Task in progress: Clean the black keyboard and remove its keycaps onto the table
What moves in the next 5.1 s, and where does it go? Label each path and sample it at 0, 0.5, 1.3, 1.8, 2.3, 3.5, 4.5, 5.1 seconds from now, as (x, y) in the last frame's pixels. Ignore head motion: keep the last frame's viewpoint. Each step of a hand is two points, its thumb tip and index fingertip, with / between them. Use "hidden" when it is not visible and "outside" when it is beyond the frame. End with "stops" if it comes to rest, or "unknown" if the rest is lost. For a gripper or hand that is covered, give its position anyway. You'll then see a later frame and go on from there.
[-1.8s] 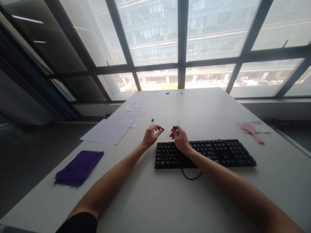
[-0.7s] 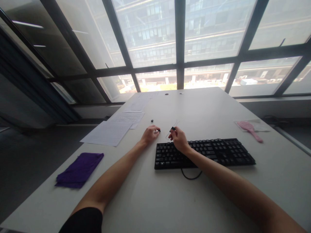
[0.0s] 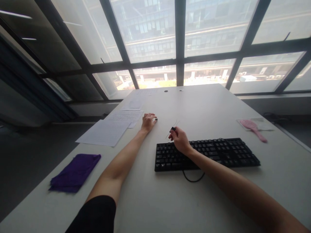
black keycap: hidden hidden hidden hidden hidden hidden (169, 138) (161, 128)
left hand: (156, 120)/(157, 119) (155, 120)/(155, 119) (151, 121)/(150, 116) (157, 121)/(159, 118) (165, 141)/(171, 141) (172, 142)/(172, 141) (169, 140)/(173, 138) (162, 131)/(163, 126)

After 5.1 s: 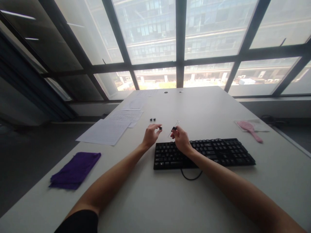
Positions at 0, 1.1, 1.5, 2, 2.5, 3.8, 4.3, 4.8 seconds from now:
wire keycap puller with black handle: (174, 129) (173, 130) (173, 130) (173, 130) (173, 130) (171, 135) (172, 137) (174, 134)
black keycap: (160, 128) (157, 124) (157, 120) stops
left hand: (162, 131)/(163, 126) (157, 124)/(158, 123) (156, 120)/(158, 120) (156, 120)/(157, 117) (156, 120)/(157, 118) (166, 142)/(172, 141) (173, 143)/(173, 144) (174, 143)/(174, 142)
right hand: (172, 130)/(172, 133) (172, 131)/(171, 135) (172, 131)/(172, 135) (172, 132)/(172, 135) (172, 131)/(172, 136) (172, 137)/(173, 142) (173, 138)/(173, 142) (175, 135)/(176, 140)

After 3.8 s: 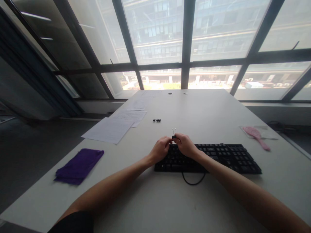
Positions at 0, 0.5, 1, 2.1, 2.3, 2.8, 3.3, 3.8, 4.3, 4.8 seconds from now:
wire keycap puller with black handle: (174, 137) (175, 138) (177, 136) (183, 131) (182, 131) (182, 131) (182, 132) (183, 131) (182, 134) (180, 135)
left hand: (168, 144)/(175, 143) (176, 145)/(175, 146) (177, 145)/(176, 144) (165, 126)/(165, 124) (164, 125)/(165, 124) (162, 122)/(163, 120) (161, 121)/(163, 120) (159, 120)/(160, 117) (173, 139)/(180, 139) (173, 143)/(179, 144)
right hand: (174, 139)/(175, 144) (175, 140)/(175, 144) (178, 137)/(178, 142) (181, 132)/(181, 136) (181, 132)/(181, 136) (180, 132)/(180, 137) (180, 133)/(180, 137) (181, 132)/(181, 136) (181, 135)/(181, 139) (180, 137)/(181, 141)

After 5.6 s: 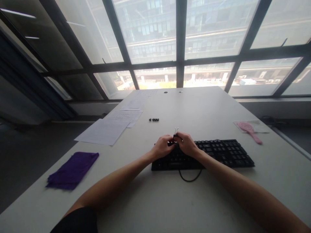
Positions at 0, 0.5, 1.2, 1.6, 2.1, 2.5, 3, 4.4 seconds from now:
wire keycap puller with black handle: (175, 135) (177, 134) (179, 131) (179, 131) (180, 130) (180, 130) (180, 130) (186, 125)
black keycap: hidden hidden (176, 140) (176, 140) (160, 127) (161, 120) stops
left hand: (175, 144)/(175, 144) (175, 142)/(177, 141) (173, 142)/(178, 139) (174, 142)/(178, 140) (160, 126)/(161, 126) (161, 121)/(162, 120) (160, 121)/(161, 119) (169, 132)/(173, 130)
right hand: (175, 138)/(176, 142) (177, 135)/(178, 140) (178, 133)/(178, 136) (178, 132)/(179, 136) (179, 131)/(179, 135) (179, 131)/(179, 135) (178, 132)/(179, 136) (185, 125)/(184, 129)

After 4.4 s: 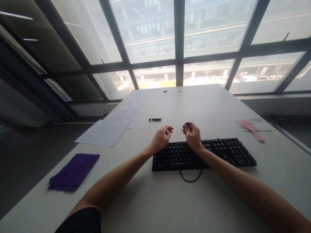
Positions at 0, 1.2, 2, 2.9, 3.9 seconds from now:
wire keycap puller with black handle: (186, 125) (181, 132) (180, 136) (185, 130) (186, 130)
black keycap: hidden hidden hidden (181, 140) (164, 119)
left hand: (169, 132)/(174, 129) (175, 140)/(180, 141) (180, 143)/(180, 143) (179, 141)/(183, 137) (164, 121)/(164, 120)
right hand: (185, 125)/(185, 129) (180, 133)/(182, 138) (181, 137)/(181, 141) (184, 132)/(184, 136) (184, 131)/(184, 136)

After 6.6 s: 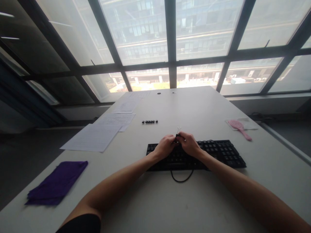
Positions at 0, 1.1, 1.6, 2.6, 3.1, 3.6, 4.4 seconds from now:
wire keycap puller with black handle: (178, 135) (184, 129) (183, 129) (183, 130) (182, 130) (185, 128) (178, 139)
black keycap: hidden (179, 138) (158, 127) (159, 121) stops
left hand: (177, 143)/(178, 144) (177, 141)/(181, 139) (159, 127)/(159, 126) (159, 122)/(159, 121) (159, 122)/(159, 120) (172, 130)/(177, 129) (176, 142)/(180, 143)
right hand: (178, 137)/(179, 142) (182, 130)/(183, 134) (182, 130)/(182, 134) (181, 130)/(182, 135) (180, 131)/(181, 135) (184, 130)/(183, 134) (180, 140)/(179, 143)

